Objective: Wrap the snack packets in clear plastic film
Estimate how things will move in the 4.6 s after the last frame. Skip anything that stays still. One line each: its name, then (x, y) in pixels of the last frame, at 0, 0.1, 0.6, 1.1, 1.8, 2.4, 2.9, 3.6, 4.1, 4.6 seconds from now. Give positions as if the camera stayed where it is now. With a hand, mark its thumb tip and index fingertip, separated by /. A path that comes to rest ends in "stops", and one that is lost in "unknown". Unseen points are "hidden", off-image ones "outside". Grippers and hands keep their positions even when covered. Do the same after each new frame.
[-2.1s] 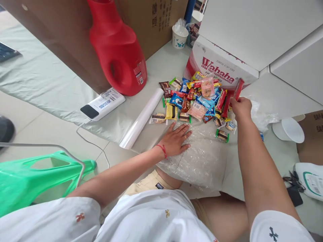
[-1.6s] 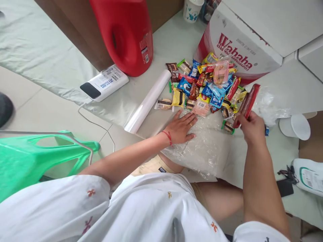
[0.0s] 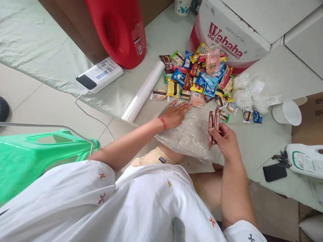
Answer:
pair of red snack bars: (213, 126) (205, 128) (193, 128) (190, 128) (190, 128) (190, 128) (190, 128) (192, 138) (190, 130) (195, 128)
clear plastic film sheet: (191, 134) (191, 134) (191, 134) (191, 134) (191, 134) (195, 134) (201, 135) (201, 139) (194, 132) (196, 128)
red and pale green snack packet: hidden hidden hidden (226, 108) (210, 111) hidden hidden hidden hidden hidden
left hand: (184, 115)/(194, 106) (184, 116)/(193, 106) (186, 115)/(195, 107) (183, 110)/(191, 103) (170, 117)/(164, 117) (176, 121)/(168, 114) (193, 114)/(191, 116) (197, 126)/(196, 128) (191, 117)/(196, 115) (195, 122)/(187, 102)
right hand: (209, 129)/(211, 131) (202, 127)/(203, 128) (193, 129)/(199, 126) (227, 108)/(226, 109) (205, 120)/(208, 120) (162, 146)/(163, 137) (188, 153)/(188, 154) (210, 128)/(214, 129) (185, 137)/(187, 130) (188, 136)/(184, 125)

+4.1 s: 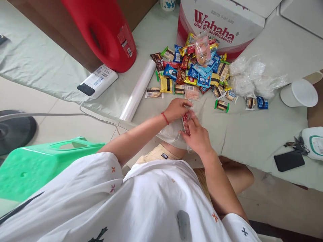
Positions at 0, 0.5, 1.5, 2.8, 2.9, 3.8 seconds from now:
left hand: (187, 110)/(192, 107) (192, 114)/(182, 96) (183, 109)/(187, 103) (186, 130)/(194, 130) (184, 130)/(195, 126) (189, 129)/(196, 122)
right hand: (182, 131)/(184, 124) (186, 130)/(181, 119) (186, 137)/(179, 127) (190, 144)/(184, 142) (191, 134)/(189, 135) (192, 143)/(191, 134)

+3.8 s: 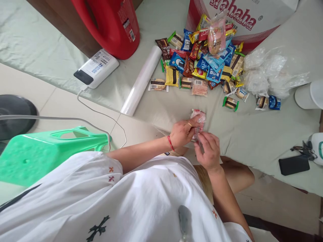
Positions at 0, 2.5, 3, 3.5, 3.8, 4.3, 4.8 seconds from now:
clear plastic film sheet: hidden hidden (289, 79) (254, 98) (230, 111) (218, 119) (215, 125)
left hand: (194, 127)/(201, 120) (173, 114)/(175, 112) (169, 113)/(169, 117) (170, 113)/(170, 117) (210, 119)/(207, 116) (220, 117)/(210, 120) (217, 131)/(215, 129)

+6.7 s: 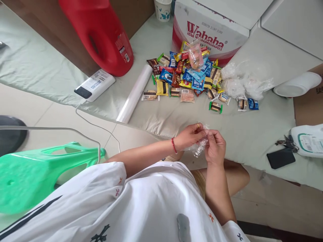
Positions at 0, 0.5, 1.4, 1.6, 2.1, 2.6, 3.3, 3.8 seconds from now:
clear plastic film sheet: (201, 142) (201, 141) (207, 132) (203, 133) (196, 132) (199, 139) (193, 127) (194, 127)
left hand: (212, 131)/(203, 135) (210, 128)/(202, 133) (190, 116)/(185, 118) (185, 112)/(180, 113) (184, 109)/(183, 113) (183, 119)/(179, 122) (181, 119)/(174, 121) (173, 117)/(168, 118)
right hand: (211, 131)/(208, 135) (211, 133)/(211, 134) (232, 131)/(230, 136) (235, 133)/(234, 136) (202, 133)/(199, 132) (225, 129)/(226, 132) (219, 116)/(220, 119) (219, 119)/(221, 123)

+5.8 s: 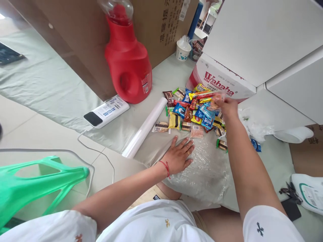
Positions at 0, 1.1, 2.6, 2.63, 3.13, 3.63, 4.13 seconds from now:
clear plastic film sheet: (199, 168) (199, 168) (206, 174) (206, 175) (215, 183) (214, 171) (211, 166)
pink clear-wrapped snack packet: (217, 101) (199, 133) (203, 170) stops
left hand: (194, 161)/(196, 147) (193, 161)/(195, 148) (196, 146)/(191, 143) (196, 146)/(192, 145) (209, 164)/(217, 168) (205, 159)/(211, 141) (220, 168)/(219, 140)
right hand: (215, 100)/(219, 100) (202, 137)/(201, 134) (177, 185)/(175, 179) (179, 185)/(176, 181) (221, 199)/(219, 197) (218, 178)/(212, 179) (197, 177)/(194, 175)

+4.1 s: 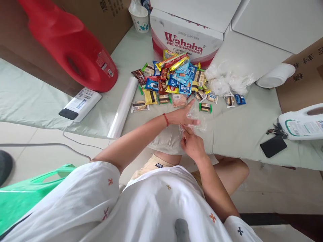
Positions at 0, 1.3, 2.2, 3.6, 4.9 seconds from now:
clear plastic film sheet: (192, 126) (187, 133) (188, 128) (194, 128) (273, 92)
pink clear-wrapped snack packet: (187, 130) (186, 131) (188, 128) (195, 129) (273, 92)
left hand: (199, 124)/(197, 102) (185, 128)/(190, 127) (186, 133)/(191, 124) (188, 117)/(189, 124) (146, 128)/(152, 129)
right hand: (184, 140)/(182, 139) (198, 144)/(190, 135) (188, 126)/(190, 124) (195, 130)/(195, 130) (248, 112)/(249, 114)

